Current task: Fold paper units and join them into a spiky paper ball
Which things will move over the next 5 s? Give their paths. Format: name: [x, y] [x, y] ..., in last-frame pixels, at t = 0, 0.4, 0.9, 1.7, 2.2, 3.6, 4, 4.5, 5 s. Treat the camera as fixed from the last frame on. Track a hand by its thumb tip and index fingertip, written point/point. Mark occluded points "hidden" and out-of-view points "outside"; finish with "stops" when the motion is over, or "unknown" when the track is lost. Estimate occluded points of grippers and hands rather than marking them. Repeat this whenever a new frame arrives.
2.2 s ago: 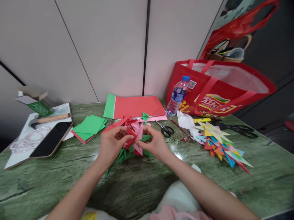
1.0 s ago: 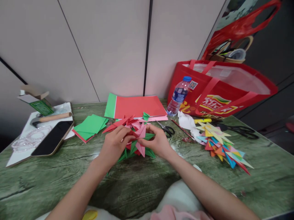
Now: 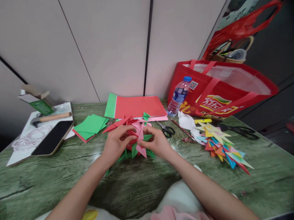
left hand: [135, 136]/[135, 128] [136, 137]/[137, 132] [137, 140]/[135, 139] [135, 139]/[135, 141] [136, 140]/[135, 140] [134, 143]/[131, 142] [136, 141]/[137, 137] [136, 141]/[134, 138] [136, 139]/[133, 137]
right hand: [138, 142]/[140, 138] [138, 143]/[140, 138] [138, 145]/[139, 143] [139, 144]/[142, 143] [139, 145]/[146, 142] [140, 144]/[145, 144] [140, 145]/[145, 144] [140, 144]/[146, 144] [140, 147]/[141, 145]

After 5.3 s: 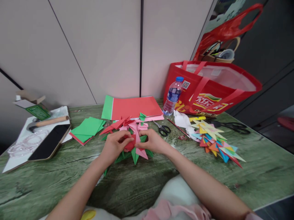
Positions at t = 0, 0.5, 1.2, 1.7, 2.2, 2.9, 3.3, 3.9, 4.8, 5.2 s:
red, pink and green spiky paper assembly: [135, 145] [134, 144] [132, 143] [133, 145] [133, 142] [137, 137] [134, 140] [137, 137] [134, 145] [135, 144]
left hand: [132, 139]/[131, 139] [130, 139]/[132, 141] [132, 138]/[129, 137] [131, 139]/[128, 140] [133, 136]/[130, 133] [130, 140]/[131, 138] unknown
right hand: [136, 146]/[139, 144] [135, 145]/[138, 143] [133, 145]/[137, 140] [133, 147]/[138, 143] [133, 143]/[135, 140] [133, 140]/[133, 138] [134, 138]/[134, 134] [135, 134]/[136, 131] [131, 147]/[132, 143] [132, 146]/[132, 140]

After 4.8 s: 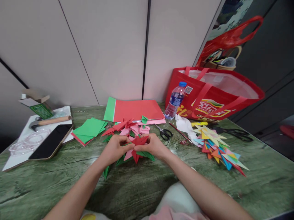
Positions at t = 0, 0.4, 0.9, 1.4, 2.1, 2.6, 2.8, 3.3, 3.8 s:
red, pink and green spiky paper assembly: [136, 147] [137, 147] [137, 145] [136, 143] [137, 142] [136, 142] [136, 143] [138, 145] [140, 142]
left hand: [135, 145]/[132, 150] [137, 145]/[133, 150] [137, 142]/[130, 147] [136, 140]/[131, 143] [137, 139]/[130, 145] [136, 140]/[131, 145] [137, 140]/[131, 145] [138, 143]/[133, 149] [110, 127]/[108, 128]
right hand: [134, 149]/[134, 145] [135, 148]/[135, 142] [137, 145]/[135, 139] [143, 129]/[139, 136] [141, 132]/[139, 136] [141, 137]/[139, 136] [140, 144]/[137, 135] [136, 148]/[135, 141] [139, 140]/[140, 134]

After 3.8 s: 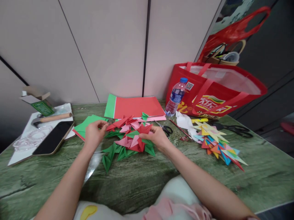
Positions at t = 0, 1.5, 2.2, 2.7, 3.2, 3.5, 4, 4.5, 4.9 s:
red, pink and green spiky paper assembly: [140, 137] [137, 143] [139, 139] [139, 139] [138, 140] [139, 140] [139, 140] stops
green folded paper unit: [114, 134] [121, 138] [121, 132] [128, 135] [128, 137] stops
left hand: [110, 124]/[109, 125] [127, 145]/[130, 136] [125, 129]/[119, 126] [129, 134]/[127, 129] [126, 135]/[129, 134] [128, 136]/[127, 136] [128, 134]/[129, 126] [126, 135]/[130, 130] [130, 135]/[128, 127]
right hand: [139, 136]/[140, 131] [136, 147]/[133, 137] [136, 139]/[138, 134] [136, 141]/[136, 133] [136, 142]/[136, 135] [136, 142]/[137, 137] [136, 141]/[138, 137] [136, 143]/[137, 138] [135, 143]/[138, 139]

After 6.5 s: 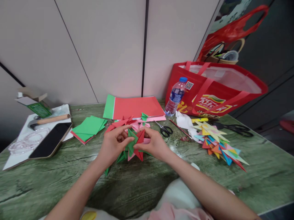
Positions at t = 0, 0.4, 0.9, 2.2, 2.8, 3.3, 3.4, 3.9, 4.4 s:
green folded paper unit: [131, 141] [131, 144] [130, 144] [130, 146] [130, 145] [131, 145] [131, 145] [131, 146] [131, 148]
left hand: [134, 138]/[134, 128] [133, 140]/[134, 135] [132, 139]/[134, 131] [132, 141]/[133, 136] [132, 140]/[134, 134] [132, 141]/[134, 135] [132, 141]/[135, 136] [132, 141]/[133, 136] [130, 144]/[132, 143]
right hand: [134, 148]/[136, 136] [133, 149]/[138, 141] [137, 145]/[134, 141] [136, 147]/[135, 145] [136, 146]/[135, 144] [136, 145]/[136, 144] [136, 145]/[135, 144] [137, 145]/[136, 143] [137, 147]/[136, 146]

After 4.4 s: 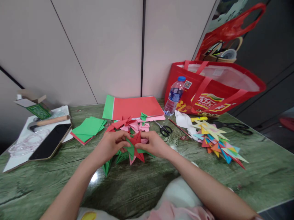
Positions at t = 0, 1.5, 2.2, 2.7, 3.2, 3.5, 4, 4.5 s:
green folded paper unit: [130, 148] [130, 147] [129, 149] [130, 147] [130, 142] stops
left hand: [129, 144]/[130, 143] [131, 140]/[134, 138] [130, 141]/[132, 143] [133, 139]/[131, 142] [133, 133]/[129, 132] [130, 133]/[126, 131] stops
right hand: [136, 147]/[135, 146] [135, 147]/[131, 133] [136, 146]/[132, 135] [134, 144]/[134, 138] [135, 136]/[135, 135] [136, 136]/[134, 130] [135, 137]/[134, 135] [135, 138]/[134, 135]

